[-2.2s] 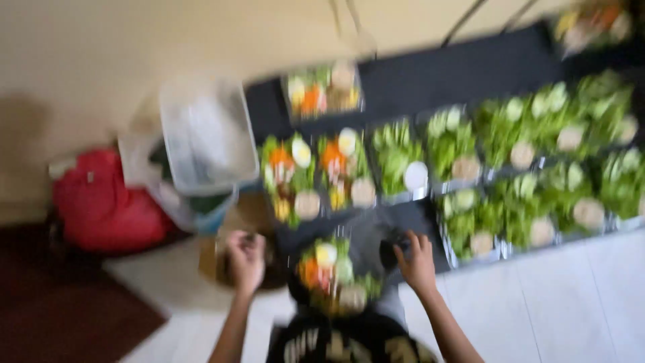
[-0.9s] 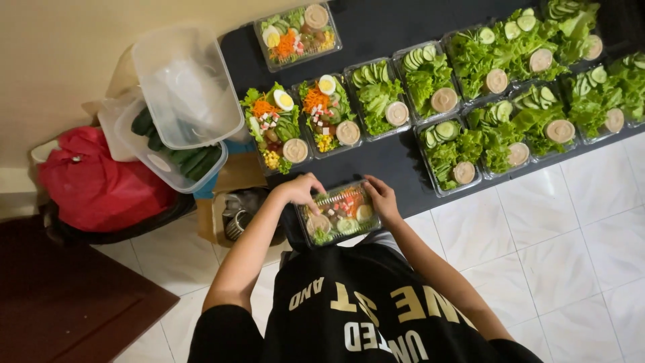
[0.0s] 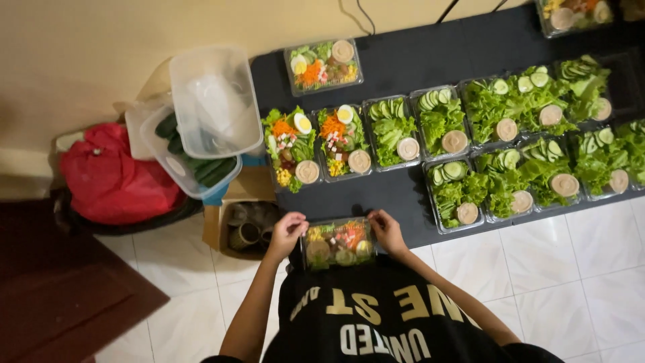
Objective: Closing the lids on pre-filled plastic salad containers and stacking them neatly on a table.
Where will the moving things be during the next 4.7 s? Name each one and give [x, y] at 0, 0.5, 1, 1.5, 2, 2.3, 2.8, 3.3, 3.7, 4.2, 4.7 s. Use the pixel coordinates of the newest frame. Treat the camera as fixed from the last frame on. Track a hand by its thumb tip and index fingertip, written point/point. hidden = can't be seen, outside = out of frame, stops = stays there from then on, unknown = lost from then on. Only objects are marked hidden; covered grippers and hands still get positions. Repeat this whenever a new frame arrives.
clear salad container with egg: [338, 244] [365, 234] [366, 218] [326, 59] [325, 47] stops
clear salad container with egg: [344, 142] [344, 142] [344, 142] [344, 142] [344, 142] [344, 142] [344, 142] [344, 142] [344, 142] [350, 145] [346, 171]
clear salad container with egg: [291, 148] [291, 148] [291, 148] [291, 148] [291, 148] [291, 148] [291, 148] [291, 148] [291, 148] [291, 148] [309, 206]
open container of lettuce and cucumber: [393, 132] [393, 132] [393, 132] [393, 132] [393, 132] [393, 132] [393, 132] [393, 132] [393, 132] [394, 134] [407, 109]
left hand: [306, 226]/[304, 218] [358, 271]/[341, 220] [355, 250]/[337, 199] [299, 85]/[284, 35] [326, 91]/[322, 90] [354, 151]/[355, 148] [335, 158]/[336, 153] [332, 169]/[332, 165] [329, 101]/[332, 102] [321, 110]/[335, 109] [310, 155]/[319, 139]
right hand: [372, 220]/[369, 217] [402, 254]/[390, 204] [401, 236]/[391, 183] [366, 76]/[365, 29] [367, 110]/[360, 97] [362, 101]/[356, 98] [358, 88]/[356, 89] [345, 101]/[348, 99] [398, 157]/[396, 160] [401, 164]/[405, 172] [415, 141]/[420, 146]

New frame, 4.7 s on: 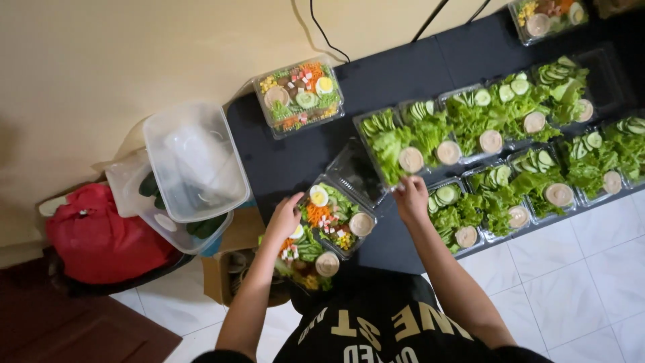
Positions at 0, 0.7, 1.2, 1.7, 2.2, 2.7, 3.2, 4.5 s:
clear salad container with egg: [338, 217] [323, 238] [322, 239] [310, 191] [306, 180] stops
clear salad container with egg: [305, 257] [332, 292] [333, 294] [333, 294] [333, 294] [332, 291] [332, 261] [336, 252]
open container of lettuce and cucumber: [391, 147] [379, 138] stops
left hand: [298, 213]/[306, 194] [290, 271]/[284, 255] [299, 265]/[284, 253] [288, 210]/[274, 202] [284, 215]/[262, 184] [287, 232]/[281, 232] [291, 269]/[300, 259] [314, 276]/[301, 252]
right hand: [403, 178]/[408, 183] [348, 189]/[347, 180] [349, 248]/[362, 235] [341, 193]/[349, 183] [343, 187]/[339, 159] [354, 205]/[360, 183] [375, 256]/[356, 249] [364, 278]/[375, 239]

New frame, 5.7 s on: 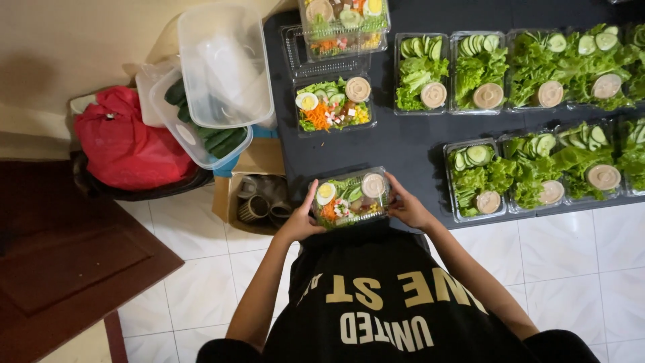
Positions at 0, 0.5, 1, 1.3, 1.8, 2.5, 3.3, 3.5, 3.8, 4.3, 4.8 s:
clear salad container with egg: [334, 105] [334, 105] [334, 105] [334, 105] [334, 105] [334, 105] [336, 115] [335, 114] [341, 119] [346, 155] [346, 193]
clear salad container with egg: [350, 199] [349, 194] [348, 195] [349, 194] [350, 193] [340, 13] outside stops
left hand: [327, 234]/[318, 178] [331, 225]/[316, 172] [362, 222]/[364, 170] [363, 222]/[364, 165] [347, 215]/[311, 167] [298, 43]/[290, 35] [305, 57]/[296, 56] [311, 94]/[297, 82] [318, 140]/[291, 125] [323, 186]/[305, 165] [323, 224]/[310, 172]
right hand: [391, 212]/[388, 172] [386, 210]/[377, 157] [387, 194]/[384, 154] [378, 163]/[375, 161] [388, 207]/[386, 179] [390, 31]/[386, 1] [403, 47]/[392, 45] [402, 64]/[395, 65] [395, 125]/[394, 129] [382, 159]/[386, 144] [380, 200]/[372, 158]

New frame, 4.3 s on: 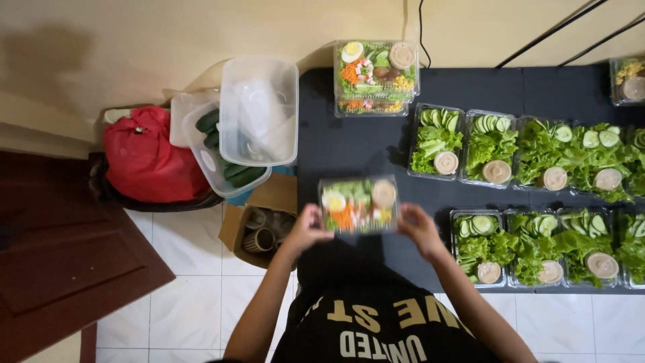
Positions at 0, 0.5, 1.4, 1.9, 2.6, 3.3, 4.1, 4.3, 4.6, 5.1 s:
clear salad container with egg: [358, 206] [353, 243] [353, 243] [356, 242] [371, 82] [375, 87] [376, 64] [375, 66] hidden hidden
clear salad container with egg: [629, 82] [629, 82] [629, 82] [629, 82] [629, 82] [629, 82] outside [523, 101] [399, 54] [386, 47]
left hand: [335, 239]/[320, 215] [330, 276]/[325, 225] [380, 277]/[378, 221] [361, 265]/[325, 225] [335, 108]/[332, 96] [404, 77]/[387, 70] [404, 65]/[361, 77] [384, 87]/[339, 89] [328, 186]/[323, 175] [341, 193]/[336, 195]
right hand: [394, 221]/[399, 207] [387, 260]/[384, 218] [388, 222]/[391, 213] [402, 258]/[399, 247] [435, 93]/[432, 77] [618, 89]/[620, 83] outside [581, 102]/[577, 86] [450, 32]/[448, 33] [437, 15]/[442, 18]

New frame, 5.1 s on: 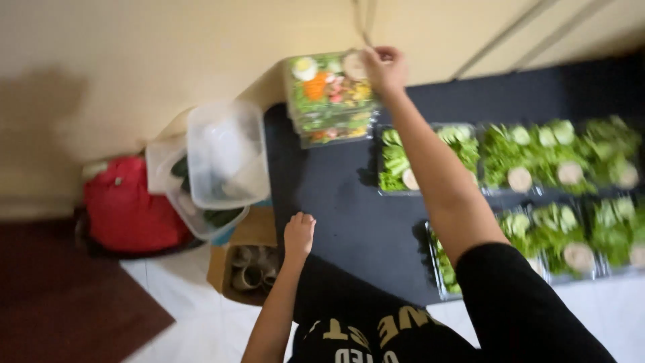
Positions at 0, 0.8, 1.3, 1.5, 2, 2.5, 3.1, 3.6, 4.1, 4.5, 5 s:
clear salad container with egg: [331, 83] [338, 106] stops
row of open lettuce containers: [562, 240] [562, 240] [556, 237] [529, 235] [522, 231] [507, 228] [495, 243] [518, 243] stops
left hand: [314, 222]/[309, 225] [276, 230]/[273, 208] [423, 261]/[418, 256] [413, 263]/[408, 258] [402, 282]/[396, 280] [398, 259]/[392, 258] [383, 277]/[376, 272] unknown
right hand: [370, 51]/[376, 51] [546, 321]/[550, 313] outside outside [640, 252]/[638, 249] [626, 252]/[624, 252] [609, 271]/[619, 277] outside outside outside outside

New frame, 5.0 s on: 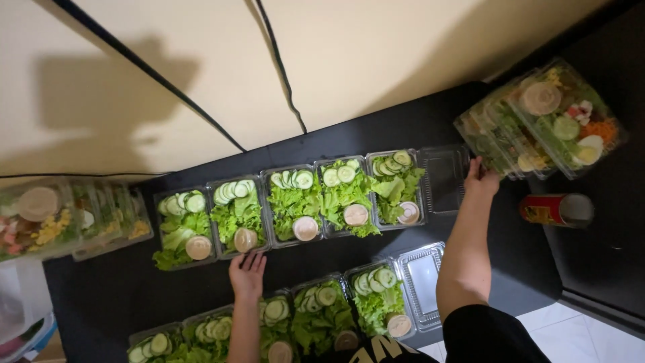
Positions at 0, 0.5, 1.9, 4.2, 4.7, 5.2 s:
open container of lettuce and cucumber: [183, 228] [184, 230] [182, 209] hidden hidden hidden
row of open lettuce containers: [319, 200] [319, 203] [318, 169] hidden hidden hidden
stack of closed salad containers: [539, 123] [517, 129] [517, 129] hidden hidden hidden
left hand: [241, 255]/[246, 250] [218, 257]/[219, 259] outside unknown
right hand: [494, 173]/[487, 167] [463, 208]/[474, 207] [479, 162]/[479, 162] outside outside outside

